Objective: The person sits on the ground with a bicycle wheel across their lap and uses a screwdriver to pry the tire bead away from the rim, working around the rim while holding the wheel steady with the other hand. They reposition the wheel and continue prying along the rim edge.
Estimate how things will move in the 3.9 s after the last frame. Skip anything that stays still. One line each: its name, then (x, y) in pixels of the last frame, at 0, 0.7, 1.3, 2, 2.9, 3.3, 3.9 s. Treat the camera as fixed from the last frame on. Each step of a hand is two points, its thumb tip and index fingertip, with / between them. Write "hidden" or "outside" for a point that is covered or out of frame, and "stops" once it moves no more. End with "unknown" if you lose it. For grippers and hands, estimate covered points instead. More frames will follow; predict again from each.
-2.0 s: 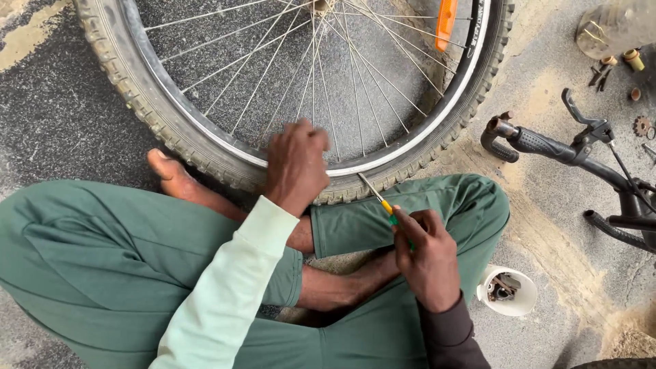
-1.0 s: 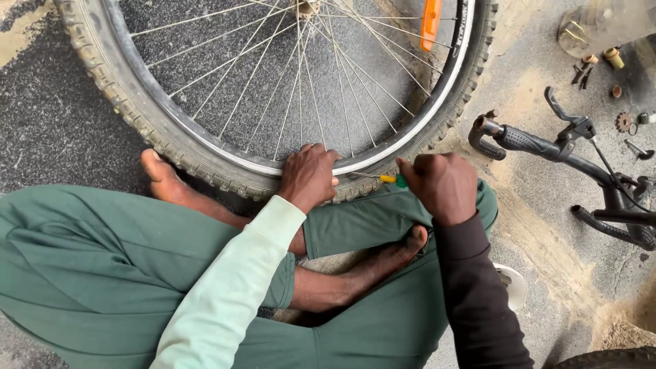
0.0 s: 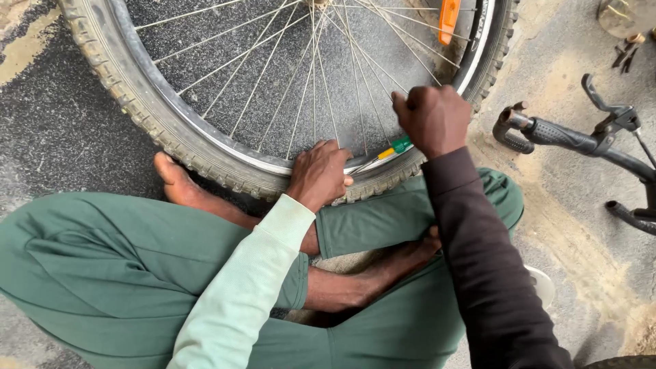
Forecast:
bicycle wheel with knobby tire and orange reflector: (319, 5) (324, 1) outside (322, 5) (322, 5) outside outside
green screwdriver with yellow collar: (393, 151) (374, 224) (368, 195) (376, 215) (382, 190) (374, 120) (390, 190)
left hand: (348, 185)/(346, 161) (348, 180)/(345, 162) (350, 180)/(346, 163) (348, 181)/(344, 166) (346, 183)/(341, 165) (362, 213)/(345, 167) (303, 174)/(305, 164)
right hand: (393, 98)/(410, 116) (377, 241)/(384, 236) (372, 232)/(370, 198) (382, 239)/(378, 215) (357, 163)/(381, 159) (335, 40)/(355, 58) (383, 206)/(395, 190)

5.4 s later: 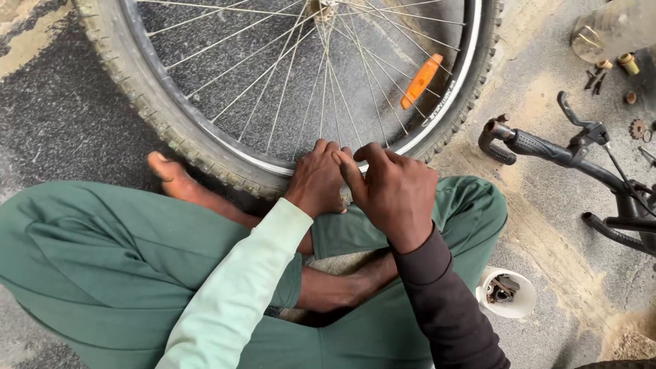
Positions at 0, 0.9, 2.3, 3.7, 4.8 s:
bicycle wheel with knobby tire and orange reflector: (324, 12) (322, 6) outside (320, 19) (326, 14)
green screwdriver with yellow collar: hidden (362, 142) (407, 219) (394, 207) (379, 130)
left hand: (343, 205)/(345, 156) (340, 205)/(343, 162) (283, 188)/(293, 158) (316, 212)/(334, 162) (319, 210)/(334, 163)
right hand: (338, 157)/(359, 161) (328, 56)/(351, 77) (408, 234)/(421, 217) (383, 232)/(395, 201) (357, 50)/(366, 65)

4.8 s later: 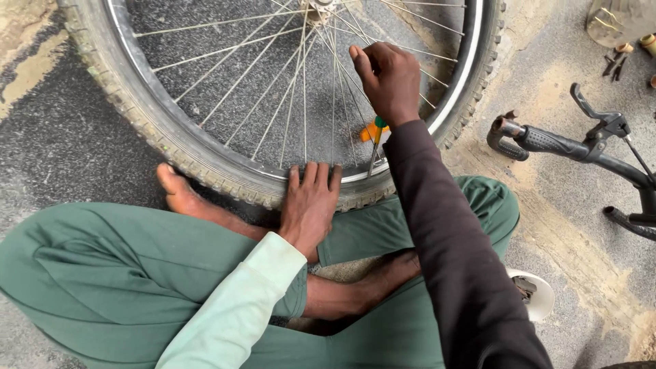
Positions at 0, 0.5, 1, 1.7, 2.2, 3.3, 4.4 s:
bicycle wheel with knobby tire and orange reflector: (318, 12) (320, 4) (319, 8) (318, 6) (318, 9) (319, 9) outside
green screwdriver with yellow collar: (379, 129) (395, 173) (409, 202) (400, 216) (401, 217) (405, 171) (407, 198)
left hand: (321, 213)/(334, 165) (304, 188)/(308, 167) (327, 206)/(335, 158) (329, 204)/(342, 166) (334, 198)/(340, 167) (331, 204)/(342, 169) (300, 190)/(296, 169)
right hand: (351, 48)/(363, 63) (404, 166)/(411, 156) (416, 218)/(425, 200) (415, 236)/(411, 219) (404, 238)/(408, 224) (399, 106)/(408, 113) (414, 211)/(422, 194)

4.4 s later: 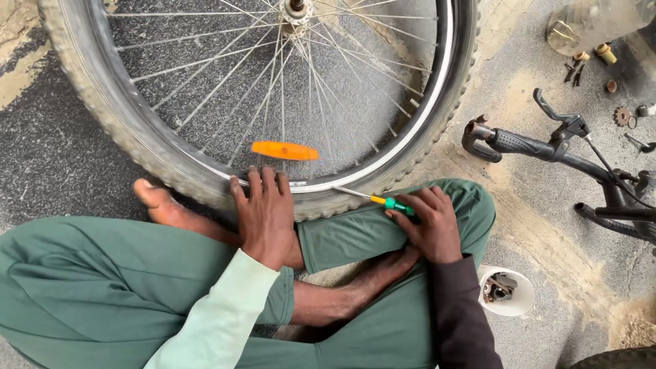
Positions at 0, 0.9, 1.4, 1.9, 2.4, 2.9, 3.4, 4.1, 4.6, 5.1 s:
green screwdriver with yellow collar: (384, 202) (362, 226) (376, 194) (387, 165) (372, 212) (374, 228) (355, 222) (393, 170) (387, 246) (386, 266)
left hand: (282, 200)/(277, 179) (296, 215)/(302, 185) (295, 217)/(301, 183) (299, 207)/(297, 181) (246, 209)/(249, 176) (303, 221)/(313, 183) (302, 218)/(312, 183) (295, 213)/(304, 175) (302, 205)/(300, 183) (273, 209)/(271, 177)
right hand: (392, 214)/(398, 197) (359, 237)/(369, 219) (412, 158)/(400, 164) (433, 110)/(411, 120) (388, 214)/(403, 215) (375, 239)/(391, 237) (342, 246)/(352, 234) (430, 112)/(422, 134) (420, 202)/(422, 214) (390, 238)/(403, 231)

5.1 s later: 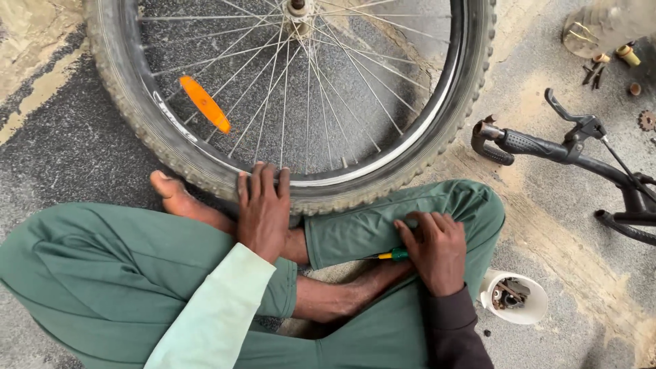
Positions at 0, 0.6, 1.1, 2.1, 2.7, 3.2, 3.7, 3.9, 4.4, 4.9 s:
bicycle wheel with knobby tire and orange reflector: (298, 18) (303, 21) (301, 22) (301, 14) (300, 35) (296, 44) (303, 85) (306, 81) (302, 75) (303, 68)
green screwdriver with yellow collar: (394, 254) (408, 235) stops
left hand: (286, 196)/(284, 164) (323, 209)/(314, 168) (311, 208)/(312, 180) (302, 207)/(310, 169) (305, 225)/(311, 178) (301, 217)/(309, 188) (300, 211)/(311, 183) (300, 203)/(305, 187) (301, 209)/(304, 189) (297, 216)/(305, 196)
right hand: (397, 225)/(410, 218) (340, 213)/(342, 163) (342, 193)/(341, 165) (334, 217)/(337, 198) (337, 214)/(336, 203) (331, 218)/(328, 195) (329, 208)/(327, 199) (329, 208)/(322, 195) (322, 216)/(320, 198) (327, 224)/(322, 195)

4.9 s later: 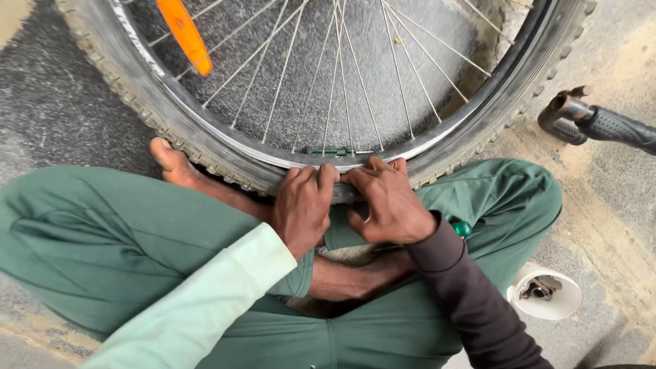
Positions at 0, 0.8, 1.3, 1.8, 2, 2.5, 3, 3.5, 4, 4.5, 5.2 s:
bicycle wheel with knobby tire and orange reflector: (340, 4) outside outside outside outside outside outside outside (333, 5) (340, 8) outside
left hand: (318, 199)/(329, 178) (320, 205)/(325, 189) (321, 209)/(329, 183) (331, 182)/(327, 169) (333, 179)/(330, 168) (339, 177)/(332, 179) (341, 178)/(339, 162) (330, 182)/(329, 157) (326, 176)/(331, 167) (328, 182)/(330, 157) (331, 176)/(335, 160)
right hand: (352, 213)/(349, 178) (338, 215)/(350, 191) (345, 217)/(343, 184) (358, 205)/(354, 191) (357, 203)/(358, 197) (362, 201)/(359, 196) (359, 204)/(355, 194) (362, 204)/(357, 191) (362, 200)/(354, 188) (355, 200)/(353, 190) (341, 217)/(347, 187)

